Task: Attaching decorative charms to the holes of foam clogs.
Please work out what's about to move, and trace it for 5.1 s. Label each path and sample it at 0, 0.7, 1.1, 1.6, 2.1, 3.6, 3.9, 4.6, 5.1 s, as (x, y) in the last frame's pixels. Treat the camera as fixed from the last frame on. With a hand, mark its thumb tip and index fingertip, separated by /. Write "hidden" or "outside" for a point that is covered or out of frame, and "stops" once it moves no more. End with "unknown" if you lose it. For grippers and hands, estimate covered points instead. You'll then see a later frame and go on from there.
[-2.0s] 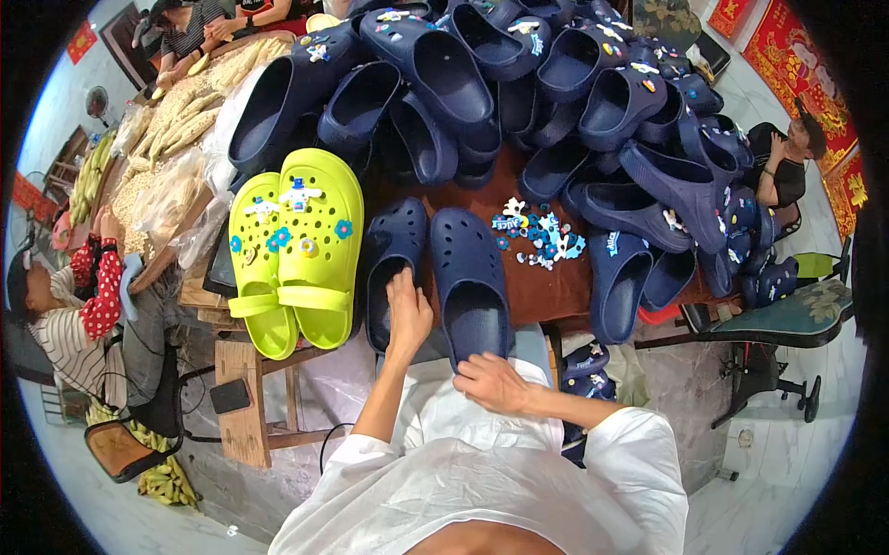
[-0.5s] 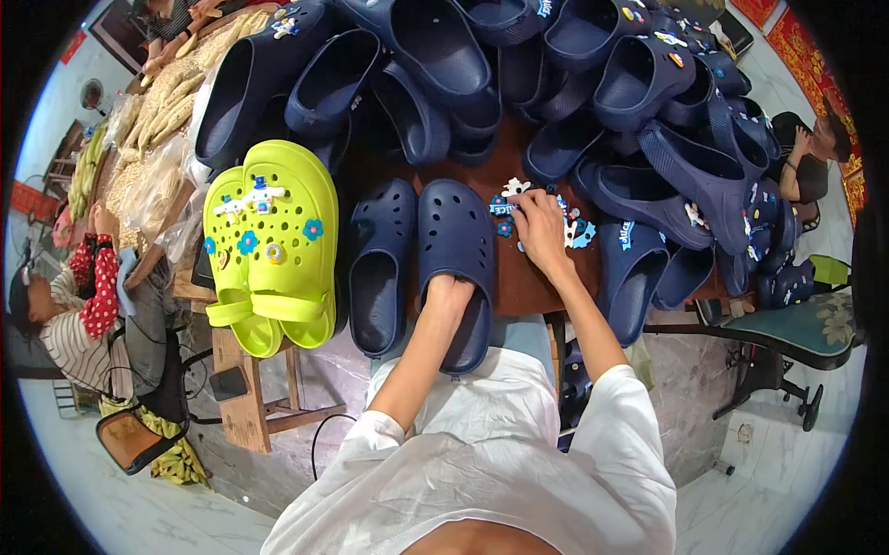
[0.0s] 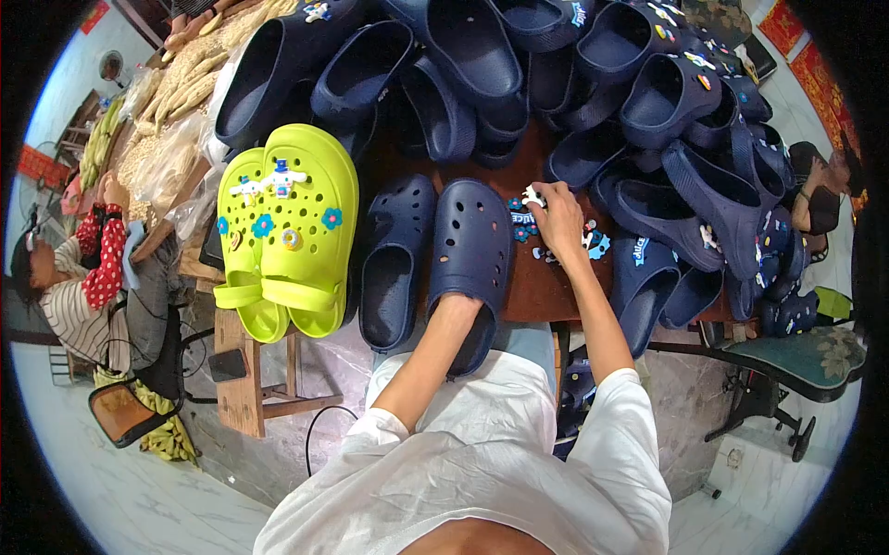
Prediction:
white puppy charm with blue hat: (533, 197) (505, 235) (497, 248) (497, 247) (476, 237) (481, 230) stops
right hand: (534, 205)/(536, 187) (517, 237)/(511, 228) (506, 248)/(502, 233) (503, 252)/(507, 231) (482, 247)/(487, 223) (501, 287)/(505, 278) (497, 294)/(500, 278) (508, 285)/(506, 272) (550, 253)/(548, 245)

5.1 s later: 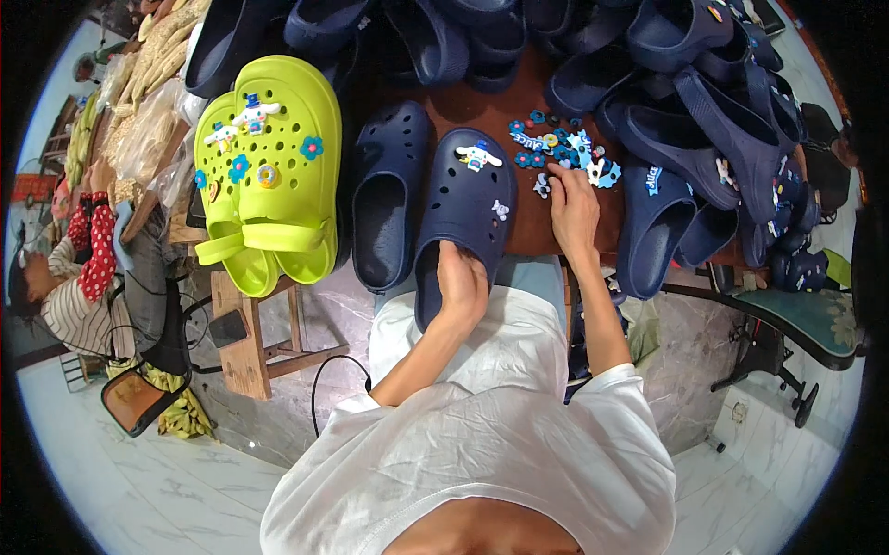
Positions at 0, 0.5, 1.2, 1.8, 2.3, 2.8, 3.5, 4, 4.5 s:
navy foam clog: (465, 225) (471, 225) (474, 227) (482, 231) (481, 229) (479, 229) (474, 213) stops
white puppy charm with blue hat: (478, 155) (487, 154) (509, 155) (505, 160) (511, 162) (505, 159) (491, 145) stops
small lavender figure charm: (500, 210) (510, 210) (527, 199) (544, 190) (544, 190) (544, 190) (509, 200) stops
lavender heart charm: hidden (530, 181) (470, 187) hidden hidden (469, 189) (454, 175) stops
left hand: (444, 226)/(464, 208) (462, 234)/(471, 214) (488, 257)/(490, 219) (477, 251)/(484, 227) (475, 236)/(486, 214) (470, 227)/(482, 208) (473, 221)/(468, 192) (482, 226)/(477, 199) (481, 227)/(482, 210)
right hand: (557, 181)/(554, 172) (537, 189)/(540, 182) (485, 195)/(483, 184) (485, 208)/(469, 189) (492, 210)/(473, 191) (493, 201)/(473, 181) (574, 197)/(573, 184) (569, 183)/(575, 172) (567, 191)/(572, 179)

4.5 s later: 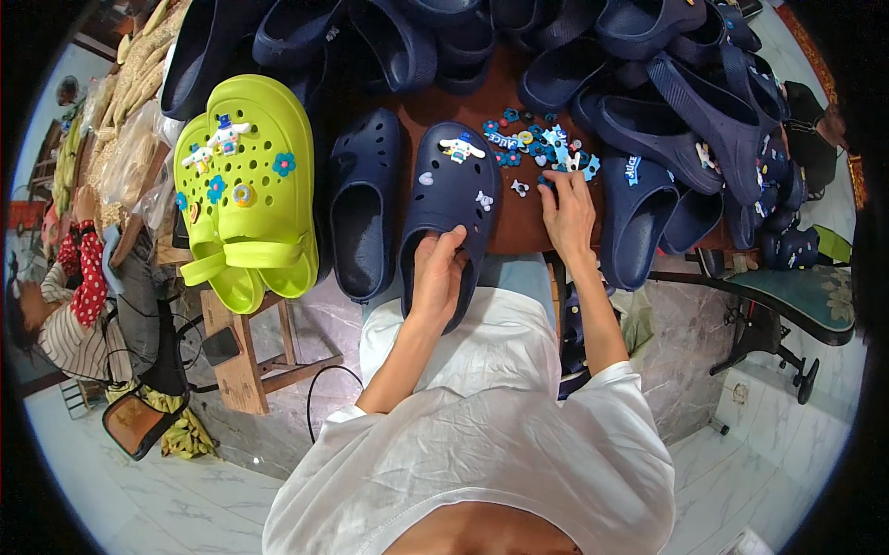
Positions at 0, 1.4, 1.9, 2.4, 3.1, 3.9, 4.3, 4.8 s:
white puppy charm with blue hat: (461, 147) (462, 147) (461, 148) (461, 147) (458, 146) (443, 131) stops
small lavender figure charm: (483, 200) (484, 200) (484, 201) (484, 200) (483, 198) (475, 176) stops
lavender heart charm: hidden (521, 179) (477, 223) (475, 224) (475, 223) (474, 200) stops
left hand: (459, 230)/(460, 213) (459, 227)/(463, 215) (458, 229)/(467, 221) (457, 229)/(466, 238) (459, 226)/(457, 217) (469, 302)/(432, 257) (505, 329)/(518, 310) (539, 329)/(557, 307)
right hand: (546, 187)/(550, 175) (522, 187)/(528, 178) (487, 234)/(486, 219) (490, 247)/(483, 221) (485, 272)/(487, 236) (549, 279)/(553, 279) (552, 270)/(553, 272) (587, 274)/(593, 274)

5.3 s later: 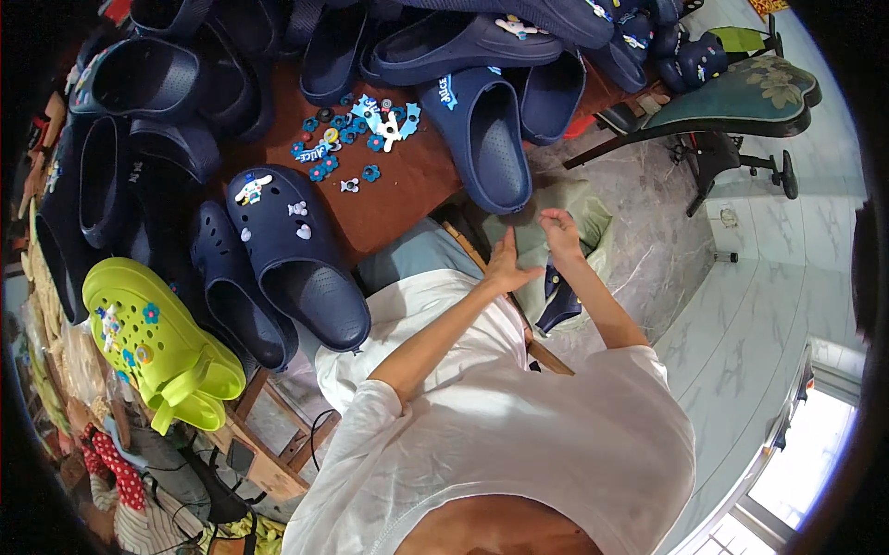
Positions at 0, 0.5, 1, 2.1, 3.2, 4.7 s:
pale green woven sack: (558, 236) (549, 247) (547, 244) (547, 253) (542, 261) (552, 270)
left hand: (535, 267)/(506, 228) (533, 263)/(540, 246) (529, 256)/(539, 243) (500, 222)/(501, 228) (512, 315)/(509, 313) (515, 325)/(524, 321)
right hand: (538, 219)/(539, 213) (565, 252)/(561, 250) (558, 244)/(555, 245) (522, 280)/(516, 270) (561, 300)/(567, 302) (570, 296)/(556, 298)

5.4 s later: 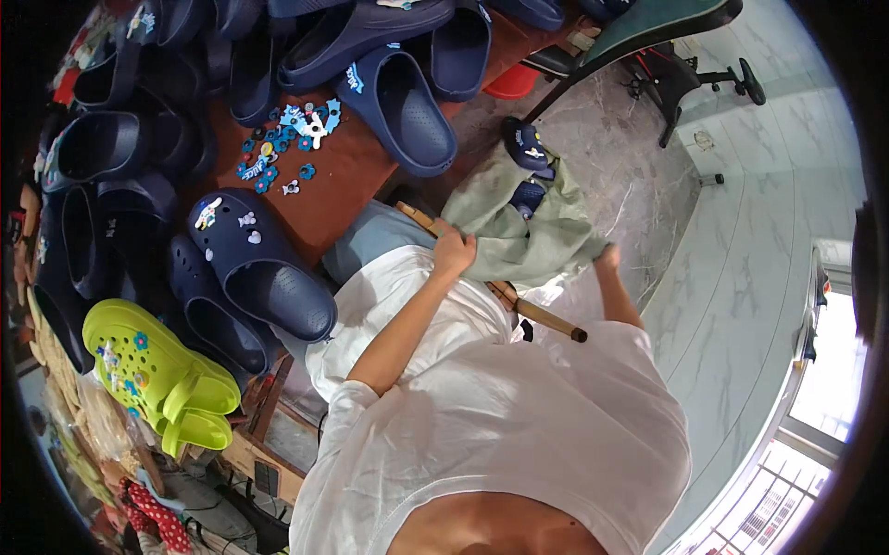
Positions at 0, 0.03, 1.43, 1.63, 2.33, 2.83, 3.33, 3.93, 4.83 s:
pale green woven sack: (517, 222) (519, 221) (516, 210) (514, 208) (546, 199) (549, 208) (545, 198) (525, 195) (520, 205)
left hand: (473, 234)/(449, 219) (471, 233)/(449, 220) (447, 214)/(492, 216) (426, 183)/(451, 180) (481, 173)/(481, 168) (511, 191)/(521, 181) (474, 150)/(491, 165) (446, 192)/(436, 178) (483, 194)/(482, 181)
right hand: (601, 239)/(595, 237) (610, 231)/(603, 230) (582, 240)/(565, 234) (585, 242)/(570, 236) (645, 194)/(638, 191) (626, 209)/(613, 203) (642, 199)/(630, 191) (624, 233)/(625, 237) (491, 235)/(498, 234)

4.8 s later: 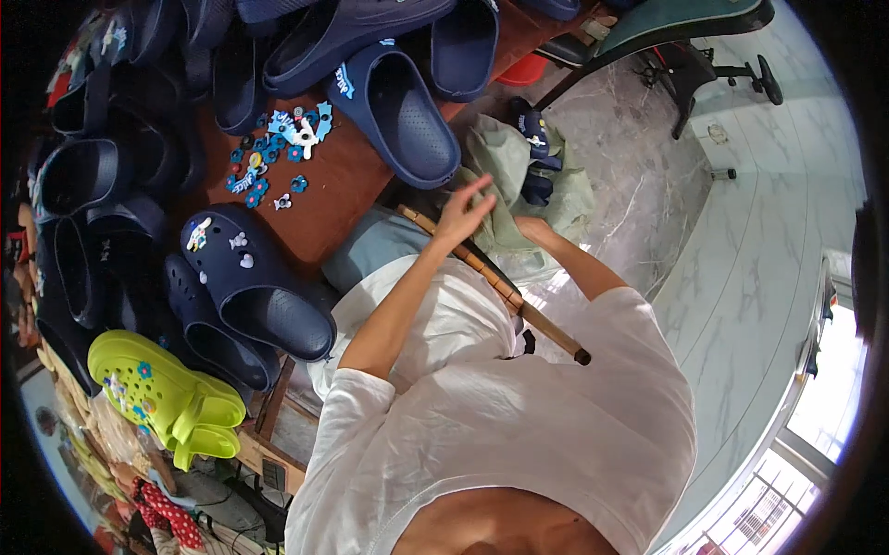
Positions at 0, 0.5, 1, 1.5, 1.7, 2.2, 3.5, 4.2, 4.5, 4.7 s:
pale green woven sack: (528, 201) (525, 201) (529, 197) (529, 194) (527, 196) (520, 208) (525, 205) (438, 246) stops
left hand: (489, 197)/(489, 182) (480, 226)/(466, 228) (489, 214)/(471, 221) (505, 193)/(479, 195) (493, 200)/(473, 195) (463, 208)/(452, 198) (482, 241)/(472, 209) (357, 321)/(344, 301) (297, 329)/(275, 315) (280, 335)/(266, 325)
right hand: (498, 233)/(504, 231) (538, 187)/(550, 189) (507, 163)/(507, 163) (514, 203)/(510, 198) (502, 214)/(495, 212) (547, 267)/(549, 266) (533, 216)/(533, 215) (328, 262)/(309, 237) (282, 273)/(258, 232) (299, 258)/(270, 226)

